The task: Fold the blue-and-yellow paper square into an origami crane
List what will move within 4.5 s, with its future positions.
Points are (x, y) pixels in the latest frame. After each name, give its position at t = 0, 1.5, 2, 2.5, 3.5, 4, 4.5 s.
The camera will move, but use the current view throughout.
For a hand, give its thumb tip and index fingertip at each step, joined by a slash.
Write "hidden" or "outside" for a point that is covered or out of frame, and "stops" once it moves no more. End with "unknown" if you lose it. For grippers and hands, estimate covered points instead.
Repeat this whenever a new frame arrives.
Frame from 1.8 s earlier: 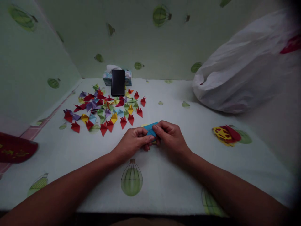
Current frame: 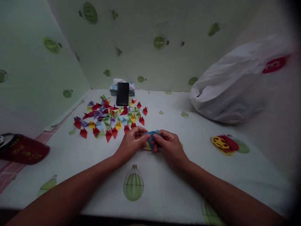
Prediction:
left hand: (151, 134)/(147, 136) (129, 94)/(120, 89) (130, 93)/(120, 89) (125, 95)/(119, 91) (130, 93)/(119, 86) (123, 95)/(120, 93) (120, 90)/(119, 91)

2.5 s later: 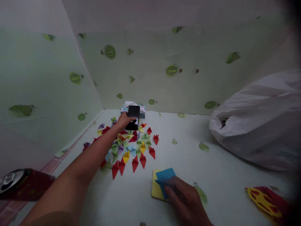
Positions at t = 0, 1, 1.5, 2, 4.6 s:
blue folded origami paper: (163, 186) (163, 185) (163, 186) (163, 186) (168, 182)
left hand: (135, 118)/(130, 114) (141, 116)/(130, 109) (134, 119)/(131, 116) (130, 113)/(129, 114) (131, 113)/(129, 112)

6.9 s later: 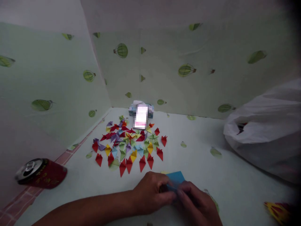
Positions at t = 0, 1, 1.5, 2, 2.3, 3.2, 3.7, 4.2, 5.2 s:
blue folded origami paper: (174, 188) (172, 193) (173, 187) (174, 194) (175, 182) (177, 192) (176, 189) (179, 189) (179, 196)
left hand: (176, 198)/(174, 197) (176, 191)/(169, 196) (176, 193)/(168, 195) (172, 186)/(165, 192) (167, 171)/(162, 181) (176, 188)/(169, 188) (170, 181)/(169, 183) (173, 180)/(171, 184) (177, 189)/(172, 189)

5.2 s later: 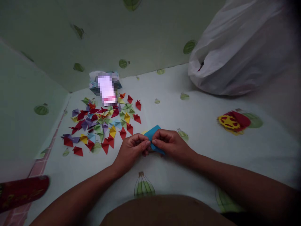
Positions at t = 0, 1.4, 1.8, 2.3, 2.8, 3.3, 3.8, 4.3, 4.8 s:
blue folded origami paper: (155, 146) (151, 142) (153, 144) (151, 145) (152, 140) stops
left hand: (152, 142)/(149, 144) (152, 142)/(147, 145) (154, 142)/(148, 147) (152, 141)/(147, 148) (148, 137)/(143, 144) (149, 138)/(144, 146) (150, 139)/(147, 143) (150, 139)/(146, 139) (148, 141)/(146, 144)
right hand: (151, 142)/(155, 145) (149, 147)/(157, 150) (149, 148)/(158, 150) (149, 143)/(157, 149) (155, 130)/(158, 139) (154, 136)/(160, 143) (152, 139)/(157, 143) (150, 142)/(154, 143) (151, 143)/(154, 143)

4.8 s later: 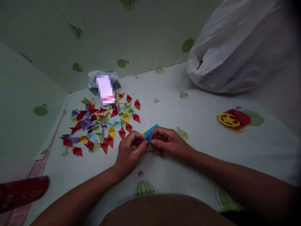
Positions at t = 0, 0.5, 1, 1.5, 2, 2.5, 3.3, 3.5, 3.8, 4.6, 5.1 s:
blue folded origami paper: (150, 139) (149, 138) (151, 138) (152, 137) (154, 139) (155, 140) (155, 141) (155, 141) (155, 142) (156, 141) (153, 139)
right hand: (149, 142)/(153, 142) (149, 141)/(153, 142) (150, 140)/(153, 141) (150, 142)/(152, 142) (153, 144)/(152, 141) stops

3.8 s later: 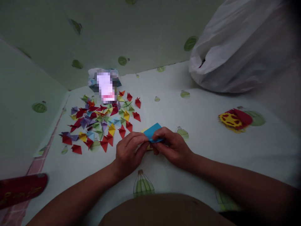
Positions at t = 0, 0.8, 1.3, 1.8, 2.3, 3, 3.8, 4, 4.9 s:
blue folded origami paper: (156, 141) (157, 140) (154, 137) (149, 136) (150, 141) (151, 142) (151, 138) stops
left hand: (147, 142)/(149, 141) (147, 142)/(150, 141) (146, 141)/(149, 141) (147, 138)/(146, 141) (151, 138)/(148, 140) (150, 139)/(148, 139) (148, 137)/(146, 137) (149, 136)/(147, 138) (151, 139)/(146, 140)
right hand: (155, 144)/(154, 143) (155, 144)/(153, 141) (153, 143)/(151, 140) (154, 133)/(152, 138) (151, 140)/(155, 143) (151, 142)/(155, 143) (153, 135)/(156, 139) (154, 134)/(157, 138) (153, 133)/(153, 134)

